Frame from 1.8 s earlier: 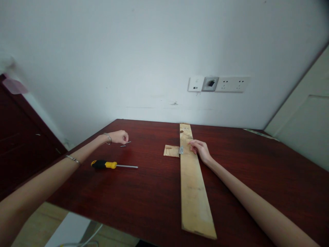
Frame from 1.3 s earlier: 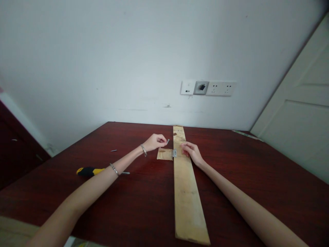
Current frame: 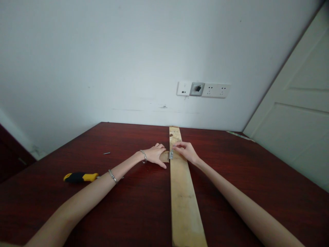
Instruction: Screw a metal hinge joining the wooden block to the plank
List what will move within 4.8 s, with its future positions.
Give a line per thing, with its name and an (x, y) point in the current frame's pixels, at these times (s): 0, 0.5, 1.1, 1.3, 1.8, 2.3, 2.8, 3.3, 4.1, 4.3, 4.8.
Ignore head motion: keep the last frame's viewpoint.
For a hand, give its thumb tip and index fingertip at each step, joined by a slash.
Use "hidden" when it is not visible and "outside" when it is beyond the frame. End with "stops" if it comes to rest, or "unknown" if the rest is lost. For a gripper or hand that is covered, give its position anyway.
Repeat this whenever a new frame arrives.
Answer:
left hand: (166, 169)/(167, 153) (166, 165)/(166, 154) (165, 164)/(166, 152) (165, 163)/(166, 152) (166, 164)/(167, 153) (166, 164)/(167, 153) (166, 164)/(167, 152) (167, 164)/(167, 152) (166, 164)/(168, 152) (166, 164)/(169, 150) (145, 138)/(146, 137)
right hand: (173, 148)/(173, 148) (170, 146)/(169, 146) (170, 147)/(169, 148) (170, 147)/(169, 148) (169, 149)/(168, 149) (168, 150)/(167, 150) (168, 151)/(167, 151) (168, 151)/(167, 152) (174, 147)/(170, 145) stops

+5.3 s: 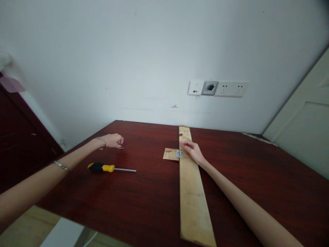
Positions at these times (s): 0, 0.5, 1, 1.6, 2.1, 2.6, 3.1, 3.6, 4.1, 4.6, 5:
small metal screw: (121, 148) (123, 148) (144, 138) (179, 139) (178, 140) (179, 143) (177, 151) stops
left hand: (120, 147)/(120, 146) (119, 148)/(119, 149) (142, 139)/(142, 139) (177, 142)/(176, 143) (178, 142)/(177, 144) (178, 151)/(179, 144) (176, 165)/(175, 152) (176, 163)/(175, 151) stops
right hand: (184, 146)/(180, 144) (183, 146)/(180, 145) (183, 146)/(180, 145) (183, 140)/(181, 141) (179, 142)/(178, 141) (179, 143)/(180, 143) (177, 150)/(177, 151) (177, 152)/(177, 152) stops

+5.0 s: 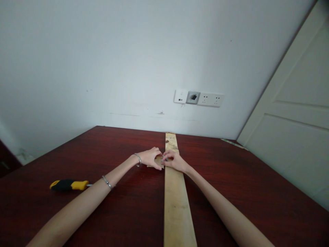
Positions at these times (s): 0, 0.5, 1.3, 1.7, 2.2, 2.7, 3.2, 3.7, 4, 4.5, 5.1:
yellow and black screwdriver: (77, 185) (77, 185) (77, 185) (77, 185) (77, 185) (77, 185) (77, 185) (74, 190) (76, 190) (100, 165) (160, 133)
left hand: (161, 171)/(162, 159) (161, 171)/(162, 159) (160, 173)/(162, 159) (160, 174)/(162, 160) (160, 174)/(162, 160) (159, 175)/(162, 159) (139, 163)/(142, 154) (77, 195)/(86, 184) (75, 192)/(81, 187) (104, 167)/(106, 164) (162, 131)/(162, 133)
right hand: (162, 163)/(162, 163) (162, 164)/(162, 163) (175, 152)/(171, 147) (176, 153)/(176, 148) (176, 154)/(175, 147) (176, 154)/(175, 148) (181, 149)/(179, 146) (176, 147)/(173, 144) (172, 147)/(168, 145) (180, 139)/(175, 135) (168, 146)/(158, 139)

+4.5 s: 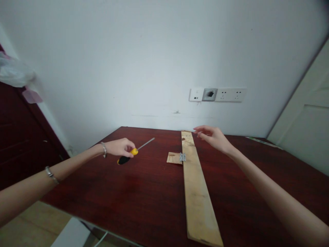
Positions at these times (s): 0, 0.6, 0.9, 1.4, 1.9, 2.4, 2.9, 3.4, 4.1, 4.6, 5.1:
yellow and black screwdriver: (133, 153) (178, 128) (180, 132) (186, 121) (195, 117) (189, 123) (186, 125) (185, 126) stops
left hand: (133, 157)/(134, 155) (179, 127)/(179, 130) (180, 131)/(181, 131) (182, 123)/(181, 132) (174, 155)/(175, 147) (175, 168)/(177, 154) (175, 167)/(177, 155) stops
right hand: (198, 134)/(193, 131) (186, 141)/(176, 134) (186, 140)/(179, 136) (188, 132)/(185, 121) (196, 115)/(196, 110) (189, 121)/(189, 117) (185, 124)/(186, 119) (185, 124)/(186, 120) (184, 125)/(184, 121) stops

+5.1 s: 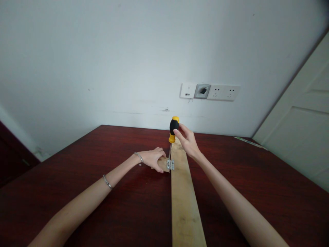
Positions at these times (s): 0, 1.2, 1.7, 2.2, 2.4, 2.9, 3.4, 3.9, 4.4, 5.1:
right hand: (174, 130)/(172, 127) (173, 131)/(175, 121) (170, 135)/(173, 120) (175, 133)/(174, 119) (174, 133)/(173, 120) (171, 135)/(170, 122) (171, 136)/(170, 121) (173, 134)/(172, 120) (173, 136)/(169, 122) (170, 139)/(170, 122)

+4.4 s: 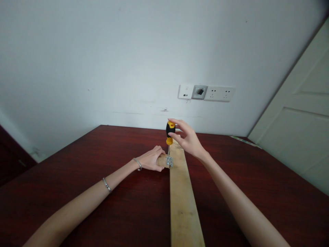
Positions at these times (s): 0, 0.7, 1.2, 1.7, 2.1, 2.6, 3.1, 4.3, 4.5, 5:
yellow and black screwdriver: (170, 138) (170, 139) (170, 140) (170, 140) (170, 138) (171, 138) (173, 137) (173, 136) (173, 137) (176, 134)
right hand: (171, 134)/(168, 121) (169, 137)/(169, 121) (169, 137)/(168, 125) (169, 137)/(167, 125) (172, 135)/(167, 121) (172, 134)/(170, 121) (174, 132)/(173, 121) (174, 132)/(174, 119) (174, 132)/(174, 119) (178, 129)/(178, 116)

